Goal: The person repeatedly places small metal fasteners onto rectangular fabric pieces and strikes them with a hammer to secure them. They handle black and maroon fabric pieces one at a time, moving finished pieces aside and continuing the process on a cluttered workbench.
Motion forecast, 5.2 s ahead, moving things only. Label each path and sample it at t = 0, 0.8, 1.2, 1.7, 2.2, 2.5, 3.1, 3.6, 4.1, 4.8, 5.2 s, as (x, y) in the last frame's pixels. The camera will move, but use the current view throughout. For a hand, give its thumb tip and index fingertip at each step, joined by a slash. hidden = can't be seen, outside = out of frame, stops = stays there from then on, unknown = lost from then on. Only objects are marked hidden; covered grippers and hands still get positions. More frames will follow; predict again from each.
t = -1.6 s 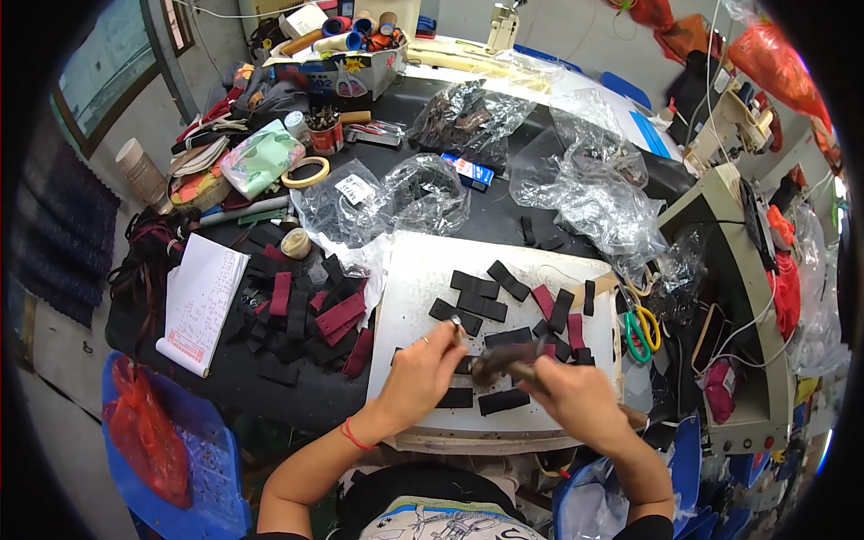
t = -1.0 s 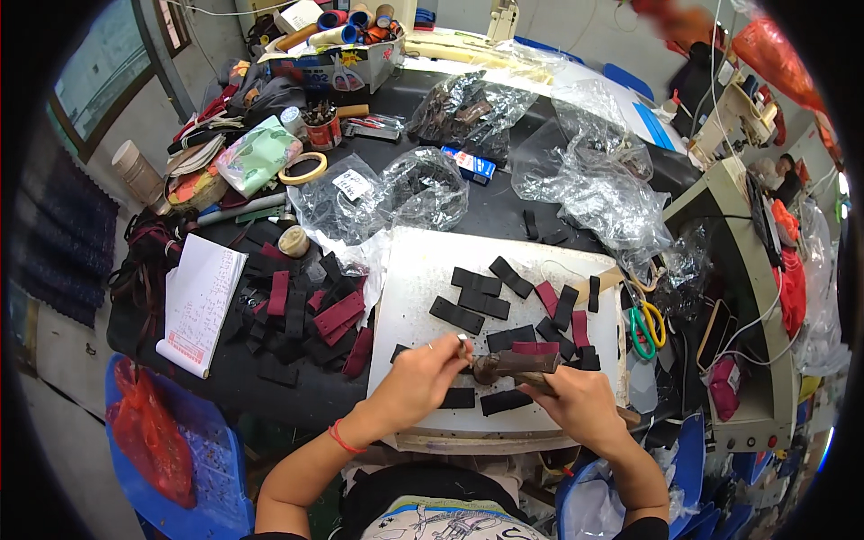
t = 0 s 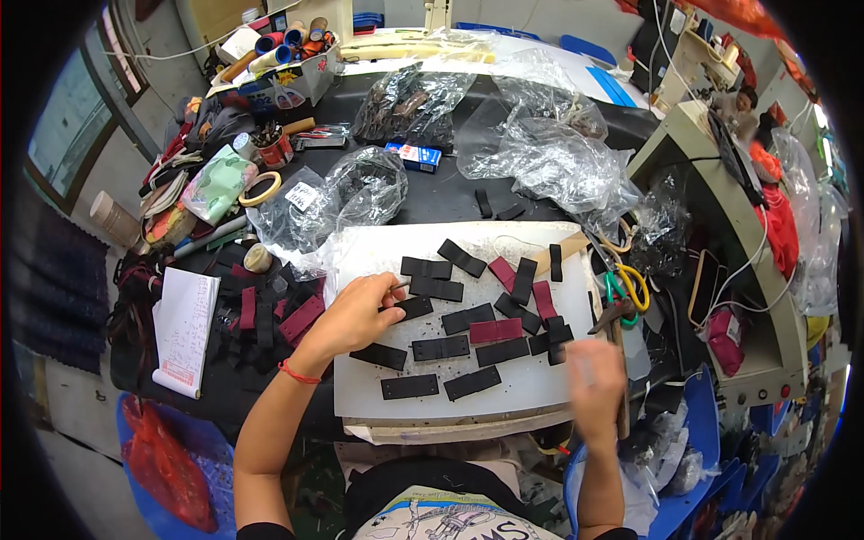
thin metal punch: (401, 285) hidden hidden hidden (440, 267) (426, 294) (395, 355) (401, 314) hidden hidden hidden
black fabric piece: (379, 356) (432, 381) (287, 285) hidden hidden hidden hidden hidden hidden hidden hidden
black fabric piece: (409, 386) (417, 394) (270, 294) hidden hidden hidden hidden hidden hidden hidden hidden
black fabric piece: (440, 348) (441, 347) (337, 293) (326, 281) stops
black fabric piece: (473, 382) (454, 343) (339, 294) hidden hidden hidden hidden hidden hidden hidden hidden
black fabric piece: (412, 308) (424, 380) (281, 282) hidden hidden hidden hidden hidden hidden hidden hidden
black fabric piece: (436, 288) (436, 288) (436, 288) (436, 288) (436, 288) (460, 284) (397, 388) stops
black fabric piece: (427, 269) (427, 269) (427, 269) (427, 269) (427, 269) (427, 269) (427, 269) (427, 269) (432, 257) (381, 333) (381, 333)
black fabric piece: (462, 258) (462, 258) (462, 258) (462, 258) (462, 258) (462, 258) (462, 258) (462, 258) (462, 258) (471, 256) (377, 303)
black fabric piece: (468, 319) (468, 319) (468, 319) (468, 319) (468, 319) (468, 319) (468, 319) (420, 330) (384, 353) stops
black fabric piece: (524, 281) (524, 281) (524, 281) (524, 281) (524, 281) (529, 268) (454, 387) stops
black fabric piece: (517, 313) (517, 313) (517, 313) (517, 313) (517, 313) (517, 313) (517, 313) (517, 313) (518, 303) (461, 344) (461, 344)
maroon fabric piece: (495, 331) (495, 331) (495, 331) (495, 331) (495, 331) (495, 331) (495, 331) (483, 330) (440, 363) stops
maroon fabric piece: (505, 274) (505, 274) (505, 274) (505, 274) (505, 274) (505, 274) (505, 274) (505, 274) (505, 274) (485, 306) (479, 315)
left hand: (399, 313)/(394, 293) (412, 395)/(410, 377) (290, 306)/(268, 282) (253, 299)/(250, 291) (436, 275)/(441, 260) (452, 294)/(451, 271) (407, 368)/(400, 356) (409, 338)/(406, 321) (429, 261)/(425, 244) (462, 252)/(468, 241) (379, 299)/(376, 278)
right hand: (562, 366)/(567, 352) (452, 357)/(461, 337) (348, 319)/(365, 283) (365, 466)/(340, 404) (448, 387)/(454, 357) (518, 289)/(527, 265) (486, 389)/(480, 368) (498, 345)/(493, 326) (523, 326)/(523, 308) (501, 314)/(489, 298) (549, 336)/(558, 312)

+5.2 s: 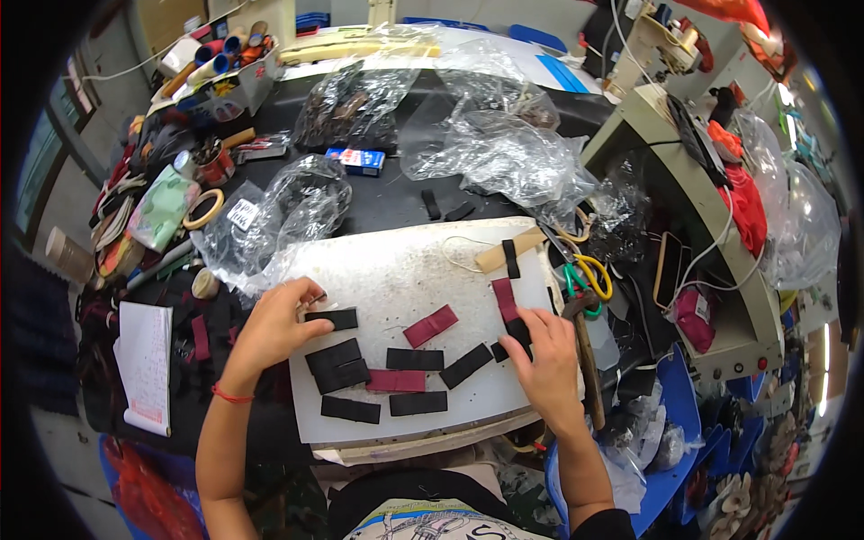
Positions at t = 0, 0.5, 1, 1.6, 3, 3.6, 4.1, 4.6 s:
hammer: (586, 344) (586, 344) (586, 344) (591, 328) (494, 351) (459, 364) (510, 330) (422, 390)
thin metal punch: hidden hidden hidden hidden (361, 374) (340, 365) (357, 373) (298, 370)
black fabric piece: (521, 337) (490, 391) stops
left hand: (332, 316)/(327, 294) (384, 377)/(378, 364) (389, 388)/(386, 368) (344, 406)/(342, 387) (370, 388)/(364, 377) (361, 377)/(355, 370) (370, 390)/(365, 378) (317, 377)/(309, 360)
right hand: (511, 337)/(518, 313) (500, 401)/(488, 383) (564, 290)/(559, 280) (587, 333)/(593, 328) (503, 374)/(501, 362) (466, 389)/(469, 370) (502, 352)/(507, 345) (430, 408)/(443, 388)

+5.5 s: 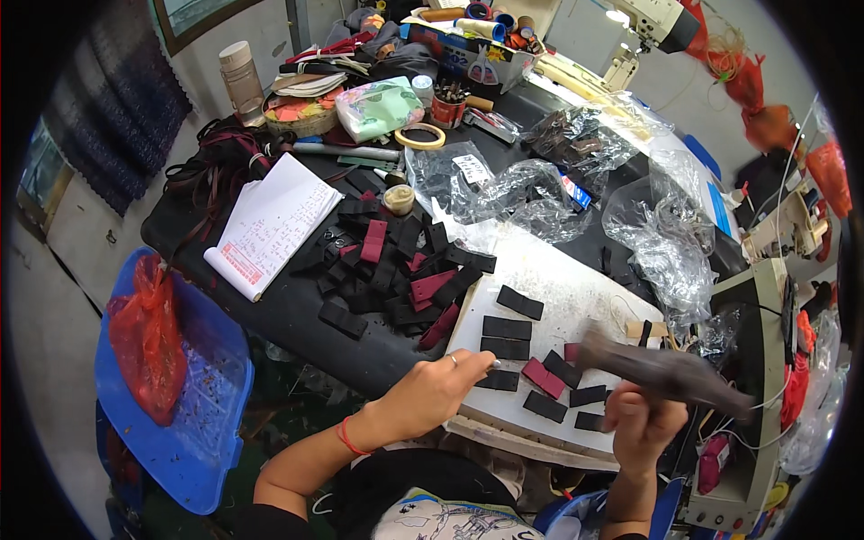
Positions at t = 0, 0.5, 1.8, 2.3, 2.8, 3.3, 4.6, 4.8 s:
hammer: (655, 378) (530, 392) (630, 369) (604, 367) (605, 364) (546, 366) (545, 360) (586, 339)
thin metal punch: (494, 363) (459, 342) (516, 318) (513, 313) (490, 308) (466, 303) (478, 319) (500, 337)
left hand: (478, 376)/(487, 363) (467, 361)/(467, 349) (523, 339)/(525, 325) (523, 333)/(519, 322) (524, 356)/(534, 344) (478, 320)/(479, 301) (486, 336)/(483, 323) (488, 353)/(493, 337)
right hand: (571, 401)/(581, 388) (521, 410)/(548, 405) (619, 385)/(623, 379) (590, 387)/(598, 373) (602, 372)/(611, 354) (537, 381)/(564, 379) (534, 377)/(563, 375) (577, 362)/(589, 362)

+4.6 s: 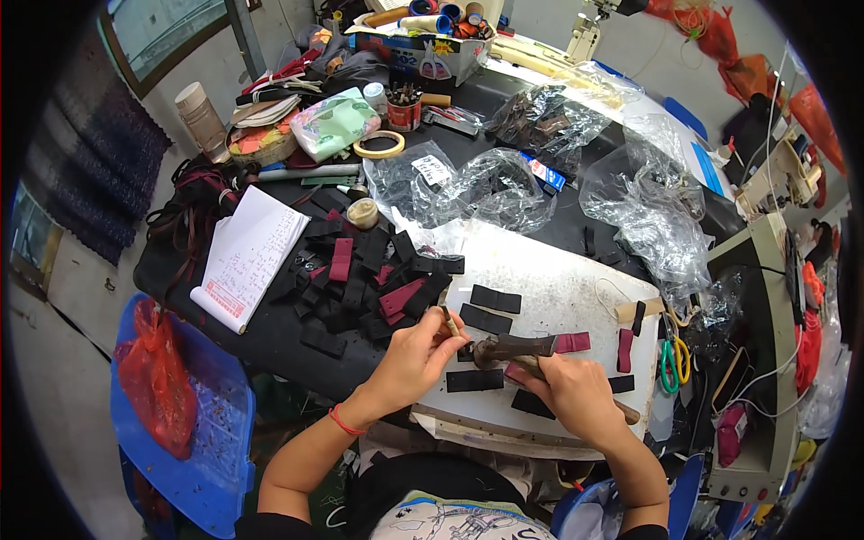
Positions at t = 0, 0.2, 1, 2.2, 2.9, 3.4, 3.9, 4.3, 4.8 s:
hammer: (527, 358) (564, 334) (601, 343) (589, 319) (529, 322) (511, 319) (528, 262) (512, 314) (529, 293)
thin metal punch: (451, 324) (476, 340) (483, 278) hidden (420, 275) (430, 273) (453, 274) (434, 271) (468, 257)
left hand: (461, 340)/(457, 328) (466, 357)/(468, 341) (495, 296)/(495, 285) (508, 331)/(510, 314) (433, 285)/(431, 269) (440, 286)/(444, 272) (455, 308)/(460, 291) (443, 289)/(444, 278) (456, 314)/(461, 296)
right hand: (517, 376)/(548, 371) (556, 358)/(570, 357) (584, 363)/(593, 345) (596, 327)/(605, 327) (519, 343)/(551, 340) (505, 338)/(535, 334) (521, 298)/(552, 293) (508, 335)/(534, 331) (532, 302)/(548, 297)

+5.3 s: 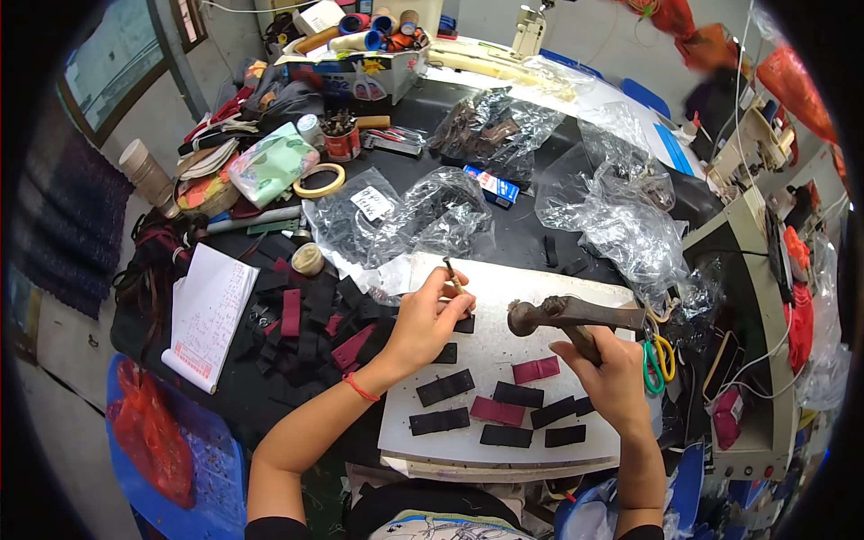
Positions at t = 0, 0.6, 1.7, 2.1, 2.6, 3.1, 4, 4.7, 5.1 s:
hammer: (575, 327) (643, 301) (548, 304) (490, 322) (500, 309) (488, 326) (502, 299) (627, 409) (672, 405)
thin metal punch: (452, 275) (497, 315) (450, 270) (407, 279) (433, 290) (409, 278) hidden (520, 360) (550, 385)
left hand: (465, 297)/(463, 285) (476, 329)/(479, 314) (459, 293)/(457, 279) (418, 296)/(418, 280) (434, 309)/(430, 299) (423, 297)/(419, 287) (433, 320)/(437, 306) (531, 378)/(534, 365) (535, 398)/(546, 385)
right hand: (558, 350)/(572, 330) (571, 321)/(584, 326) (534, 333)/(561, 332) (488, 342)/(513, 338) (503, 330)/(527, 326) (489, 343)/(516, 338) (506, 311)/(524, 301) (607, 422)/(621, 408) (640, 421)/(648, 413)

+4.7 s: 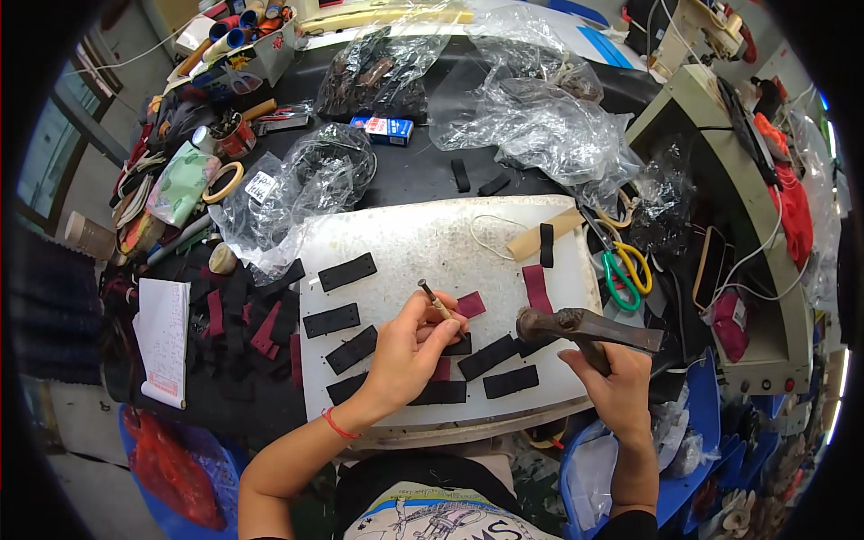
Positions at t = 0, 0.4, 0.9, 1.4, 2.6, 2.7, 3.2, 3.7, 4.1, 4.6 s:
hammer: (587, 337) (637, 328) (575, 340) (556, 345) (507, 329) (516, 313) (490, 350) (510, 338) (524, 342) (517, 341)
thin metal punch: (436, 302) (479, 325) (453, 304) hidden hidden hidden (401, 309) (388, 318) (379, 326) (393, 335)
left hand: (453, 321)/(456, 305) (466, 343)/(474, 325) (462, 326)/(459, 312) (473, 340)/(469, 325) (430, 350)/(428, 335) (426, 338)/(420, 324) (411, 329)/(414, 313) (428, 347)/(431, 331) (391, 341)/(390, 325) (396, 353)/(403, 336)
right hand: (564, 357)/(579, 338) (597, 354)/(607, 341) (552, 361)/(562, 337) (551, 368)/(564, 350) (507, 340)/(520, 329) (502, 343)/(521, 333) (497, 367)/(496, 350) (509, 350)/(519, 334) (511, 365)/(517, 348) (496, 369)/(508, 345)

